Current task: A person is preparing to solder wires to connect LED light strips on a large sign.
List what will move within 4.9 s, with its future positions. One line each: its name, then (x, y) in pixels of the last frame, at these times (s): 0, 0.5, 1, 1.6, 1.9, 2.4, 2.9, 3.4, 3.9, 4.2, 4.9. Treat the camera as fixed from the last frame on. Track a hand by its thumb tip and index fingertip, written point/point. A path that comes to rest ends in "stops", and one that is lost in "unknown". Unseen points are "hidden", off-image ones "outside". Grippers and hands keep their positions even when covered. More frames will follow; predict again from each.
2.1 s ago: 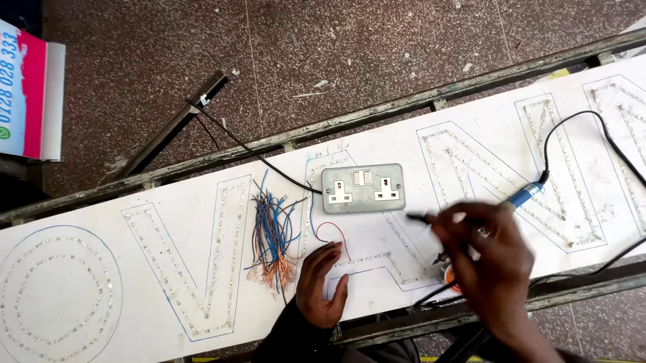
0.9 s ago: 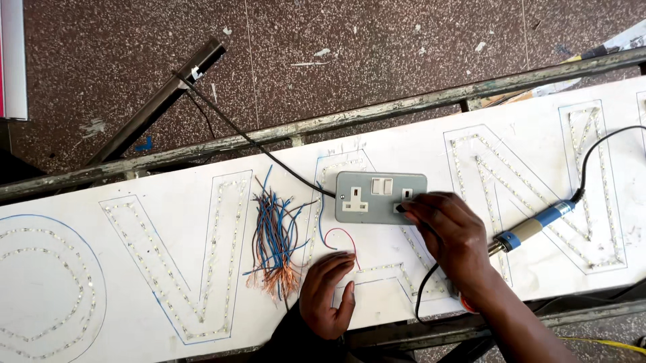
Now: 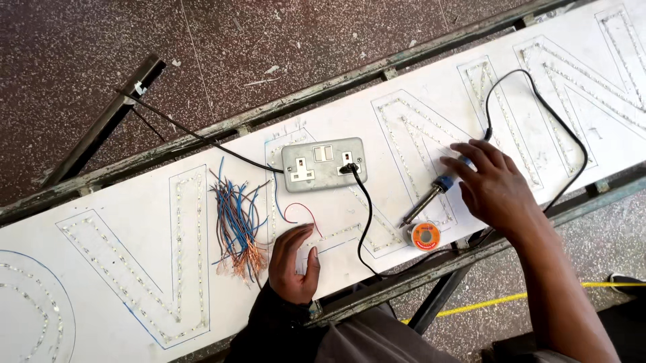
blue and grey soldering iron: (449, 177) (476, 166) (309, 252) (244, 280) (238, 285) (245, 287) (247, 284) (232, 283) (225, 264) (215, 270) (199, 292)
black power plug with cord: (348, 168) (348, 168) (348, 168) (348, 168) (348, 168) (366, 119) (352, 91) (348, 95) stops
grey double socket box: (324, 164) (324, 164) (324, 164) (324, 164) (325, 167) (341, 117) (327, 94) (320, 100) stops
left hand: (312, 249)/(311, 230) (302, 259)/(303, 242) (274, 287)/(278, 272) (256, 294)/(268, 268) (252, 296)/(259, 273) (260, 299)/(265, 276) (261, 296)/(266, 275) (246, 296)/(252, 273) (238, 277)/(244, 255) (230, 281)/(236, 258) (214, 303)/(218, 279)
right hand: (465, 184)/(444, 159) (482, 166)/(489, 153) (329, 265)/(322, 236) (332, 242)/(336, 217) (347, 200)/(346, 148) (360, 143)/(355, 89) (348, 119)/(336, 64) (412, 159)/(417, 151) (442, 263)/(447, 255) (458, 280)/(451, 270) (395, 227)/(392, 218)

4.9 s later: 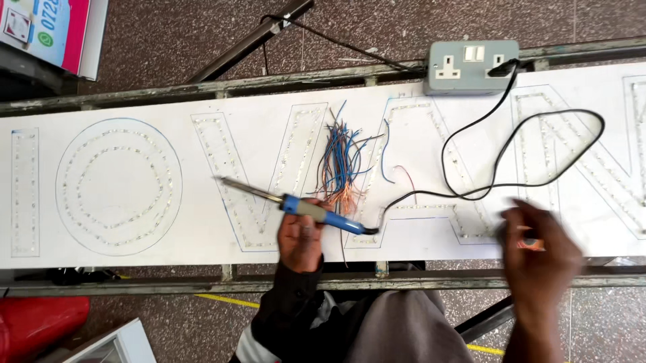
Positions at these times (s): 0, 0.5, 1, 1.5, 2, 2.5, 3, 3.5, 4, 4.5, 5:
blue and grey soldering iron: (298, 207) (348, 218) (475, 167) (619, 144) (530, 109) (577, 126) (532, 168) (408, 145) (375, 170) (251, 186) (310, 199)
black power plug with cord: (503, 69) (503, 69) (503, 69) (503, 69) (506, 70) (511, 71) (518, 71) (512, 75) (513, 73) (515, 71) (508, 65)
left hand: (308, 220)/(313, 204) (359, 235)/(361, 215) (456, 263)/(462, 239) (430, 233)/(452, 197) (433, 221)/(446, 211) (416, 194)/(417, 180) (472, 200)/(487, 189) (458, 244)/(500, 237) (393, 191)/(395, 166) (282, 203)/(286, 184) (334, 217)/(335, 202)
right hand: (515, 209)/(514, 200) (370, 248)/(369, 225) (472, 217)/(455, 198) (626, 201)/(569, 185) (563, 155)/(529, 148) (587, 168)/(566, 164) (575, 196)/(581, 180) (455, 153)/(439, 167) (445, 156)/(405, 185) (520, 167)/(508, 179) (479, 176)/(521, 139)

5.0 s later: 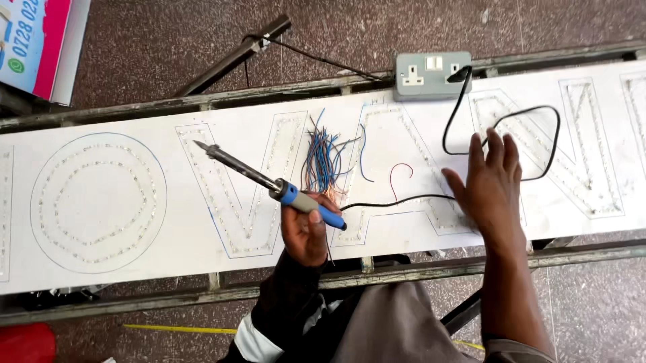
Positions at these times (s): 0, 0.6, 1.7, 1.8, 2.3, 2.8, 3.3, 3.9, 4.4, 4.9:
blue and grey soldering iron: (293, 197) (349, 197) (364, 186) (365, 180) (421, 82) (416, 95) (413, 92) (406, 91) (455, 32) (418, 28)
orange solder wire spool: (480, 218) (463, 211) (405, 175) (406, 180) (426, 218) (419, 222) (420, 222) (411, 220) (459, 212) (514, 202)
left hand: (316, 212)/(317, 199) (362, 218)/(361, 215) (371, 206)/(374, 194) (374, 199)/(375, 186) (424, 108)/(412, 104) (420, 117)/(409, 118) (411, 111)/(413, 117) (406, 117)/(400, 114) (458, 75)/(444, 56) (421, 64)/(413, 47)
right hand: (446, 171)/(478, 136) (458, 222)/(467, 203) (394, 179)/(402, 154) (398, 188)/(399, 165) (414, 211)/(409, 196) (408, 213)/(405, 202) (408, 213)/(404, 202) (403, 213)/(403, 208) (411, 227)/(419, 226) (481, 180)/(498, 180)

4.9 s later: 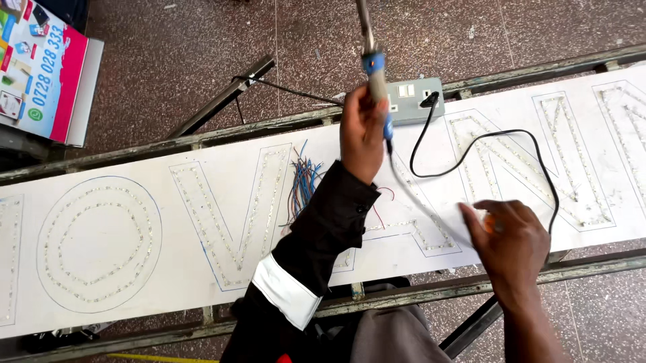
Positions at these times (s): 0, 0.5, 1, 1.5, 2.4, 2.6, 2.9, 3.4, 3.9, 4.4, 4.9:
blue and grey soldering iron: (376, 73) (393, 126) (396, 126) stops
orange solder wire spool: (492, 226) (460, 242) (429, 258) (426, 261) (357, 246) (341, 251) (344, 250) (330, 256) (315, 255) (314, 250) (315, 249)
left hand: (383, 103)/(377, 87) (397, 147)/(391, 143) (406, 152)/(394, 155) (409, 152)/(392, 153) (361, 262)/(351, 226) (355, 261)/(345, 229) (349, 262)/(343, 239) (331, 276)/(339, 249) (335, 262)/(326, 239) (331, 261)/(319, 239) (331, 255)/(317, 240)
right hand: (458, 205)/(476, 204) (457, 222)/(447, 225) (415, 238)/(410, 241) (412, 241)/(407, 244) (374, 224)/(352, 225) (349, 238)/(333, 232) (350, 229)/(348, 232) (378, 196)/(376, 213) (363, 200)/(362, 217) (360, 215)/(358, 217) (342, 229)/(339, 233)

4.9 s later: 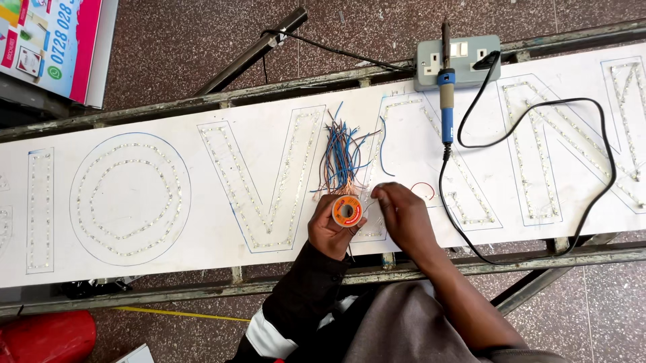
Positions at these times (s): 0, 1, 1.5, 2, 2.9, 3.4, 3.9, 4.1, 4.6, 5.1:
orange solder wire spool: (347, 211) (355, 218) (356, 215) (368, 223) (371, 213) (371, 205) (371, 205) (371, 205) (371, 205) (368, 214)
left hand: (364, 218)/(350, 202) (371, 220)/(360, 206) (371, 218)/(359, 204) (377, 224)/(370, 213) (394, 219)/(384, 200) (398, 209)/(391, 214) (399, 208)/(390, 212) (398, 208)/(389, 213) (400, 212)/(388, 206) (385, 225)/(373, 195)
right hand: (378, 190)/(373, 196) (398, 188)/(391, 177) (382, 209)/(378, 198) (393, 199)/(390, 188) (396, 192)/(394, 184) (393, 187)/(390, 200) (389, 186)/(388, 194) (390, 186)/(389, 194) (397, 182)/(394, 196) (398, 207)/(397, 209)

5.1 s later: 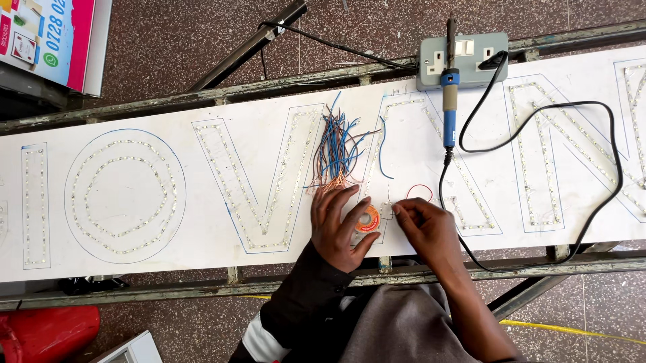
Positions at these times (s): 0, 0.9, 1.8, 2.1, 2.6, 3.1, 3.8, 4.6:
left hand: (382, 230)/(370, 200) (377, 232)/(371, 197) (368, 225)/(371, 202) (368, 226)/(370, 202) (367, 226)/(370, 203) (367, 229)/(370, 205) (380, 196)/(387, 168) (382, 185)/(393, 164)
right hand: (396, 211)/(395, 212) (391, 216)/(397, 221) (386, 213)/(391, 219) (387, 212)/(392, 219) (385, 210)/(397, 227) (388, 206)/(393, 218) stops

